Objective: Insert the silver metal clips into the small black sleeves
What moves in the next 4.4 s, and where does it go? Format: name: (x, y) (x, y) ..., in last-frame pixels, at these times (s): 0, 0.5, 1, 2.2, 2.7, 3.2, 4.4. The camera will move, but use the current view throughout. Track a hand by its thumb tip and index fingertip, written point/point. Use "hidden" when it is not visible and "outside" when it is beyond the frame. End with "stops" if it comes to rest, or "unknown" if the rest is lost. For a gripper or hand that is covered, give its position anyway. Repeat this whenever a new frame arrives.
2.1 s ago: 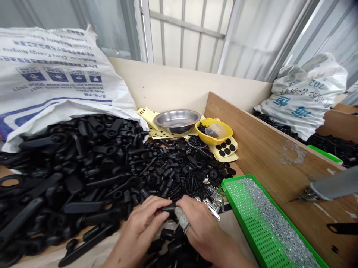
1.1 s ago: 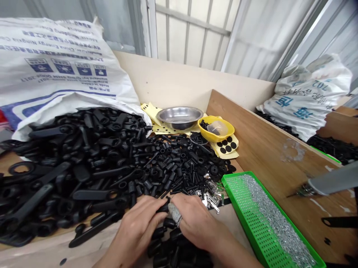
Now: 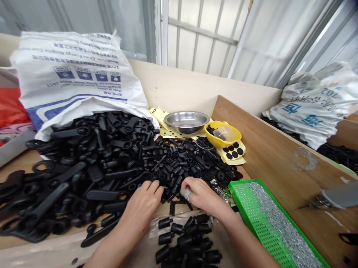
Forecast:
small black sleeve: hidden (176, 191) (188, 203) (185, 210) (185, 213) (183, 211) (188, 217)
left hand: (153, 197)/(163, 197) (172, 189)/(173, 185) (189, 203)/(190, 200) (190, 212)/(193, 205) (185, 215)/(191, 206) (184, 214)/(190, 206) (186, 217)/(194, 213)
right hand: (188, 192)/(183, 195) (192, 190)/(192, 190) (199, 204)/(195, 204) (197, 213)/(193, 220) (196, 217)/(193, 224) (197, 219)/(192, 225) (199, 231)/(192, 230)

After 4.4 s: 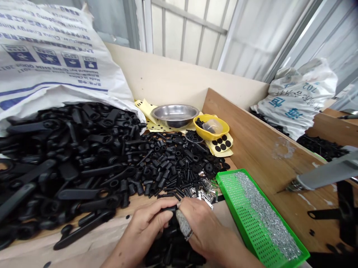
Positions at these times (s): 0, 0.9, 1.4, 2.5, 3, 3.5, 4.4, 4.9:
small black sleeve: (172, 209) (175, 214) (174, 218) (173, 214) hidden hidden hidden hidden
left hand: (169, 210)/(178, 205) (173, 216)/(183, 210) (176, 211)/(178, 215) (171, 213)/(177, 214) (171, 207)/(177, 206) (166, 198)/(173, 197) (169, 188)/(171, 193) (167, 174)/(170, 176)
right hand: (183, 221)/(176, 222) (183, 216)/(183, 230) (184, 234)/(180, 229) (181, 213)/(178, 227) (191, 198)/(185, 200) (182, 195)/(176, 194) (187, 189)/(179, 189) (196, 179)/(185, 178)

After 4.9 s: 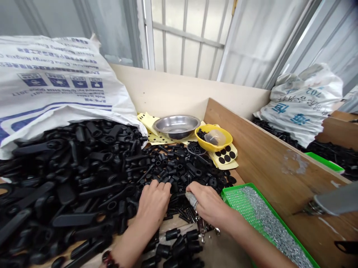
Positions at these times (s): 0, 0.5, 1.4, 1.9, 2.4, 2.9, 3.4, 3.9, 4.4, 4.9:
small black sleeve: hidden (173, 201) (176, 231) (177, 238) (173, 229) (171, 229) hidden hidden hidden hidden
left hand: (168, 193)/(172, 195) (172, 205)/(178, 198) (175, 233)/(180, 223) (175, 241)/(185, 234) (172, 233)/(180, 226) (157, 224)/(163, 226) (156, 222)/(159, 224) (154, 218)/(159, 222) (155, 214)/(159, 218) (160, 212)/(164, 218)
right hand: (200, 199)/(188, 197) (200, 203)/(190, 204) (193, 238)/(188, 239) (192, 251)/(185, 249) (196, 235)/(183, 233) (182, 214)/(175, 215) (179, 206)/(169, 208) (164, 213)/(162, 214) (175, 205)/(172, 206) (177, 208)/(176, 214)

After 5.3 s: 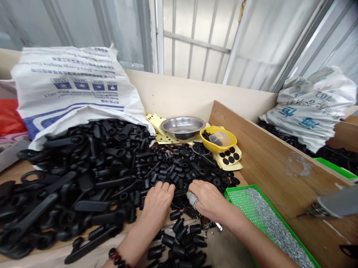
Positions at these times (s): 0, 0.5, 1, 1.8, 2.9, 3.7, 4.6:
small black sleeve: hidden (167, 193) (181, 212) (182, 224) (167, 220) hidden hidden
left hand: (168, 193)/(173, 195) (168, 194)/(174, 185) (180, 217)/(184, 209) (181, 227)/(186, 221) (160, 212)/(166, 212) (155, 212)/(160, 215) (170, 198)/(171, 202)
right hand: (202, 199)/(195, 199) (205, 198)/(197, 198) (197, 222)/(193, 222) (194, 229)/(194, 238) (183, 225)/(178, 225) (177, 209)/(172, 209) (199, 194)/(190, 196)

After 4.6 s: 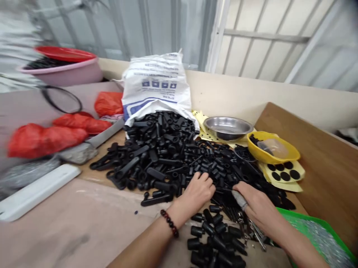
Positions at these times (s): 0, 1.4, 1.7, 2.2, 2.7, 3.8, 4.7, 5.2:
small black sleeve: hidden (221, 210) (222, 211) (214, 205) hidden hidden hidden hidden
small black sleeve: hidden hidden hidden hidden hidden (201, 182) (216, 202) (216, 214)
left hand: (212, 190)/(212, 193) (220, 213)/(227, 210) (219, 212)/(226, 208) (213, 205)/(218, 202) (195, 205)/(202, 208) (203, 184)/(199, 185) (214, 205)/(219, 202) (220, 220)/(226, 216)
right hand: (243, 197)/(233, 195) (234, 217)/(235, 226) (233, 217)/(234, 226) (229, 217)/(224, 218) (208, 197)/(205, 194) (226, 190)/(227, 194) (233, 214)/(233, 215) (227, 216)/(223, 227)

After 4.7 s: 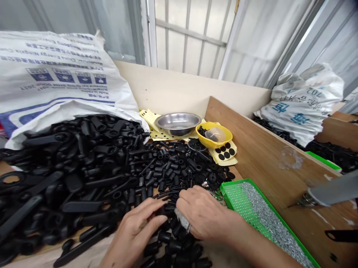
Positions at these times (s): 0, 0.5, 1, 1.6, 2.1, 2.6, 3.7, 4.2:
small black sleeve: (168, 209) (168, 222) (164, 219) (154, 218) (154, 218) (154, 218) hidden hidden
small black sleeve: hidden hidden hidden hidden hidden hidden (161, 195) (170, 215)
left hand: (164, 215)/(170, 207) (170, 229)/(176, 221) (168, 221)/(172, 217) (147, 208)/(153, 205) (142, 203)/(150, 204) (151, 194)/(153, 198) (160, 192)/(161, 190) (168, 209)/(171, 207)
right hand: (184, 214)/(185, 215) (178, 220)/(175, 234) (184, 225)/(175, 227) (156, 200)/(156, 198) (156, 200)/(157, 200) (164, 190)/(163, 189) (182, 196)/(179, 199) (183, 217)/(180, 225)

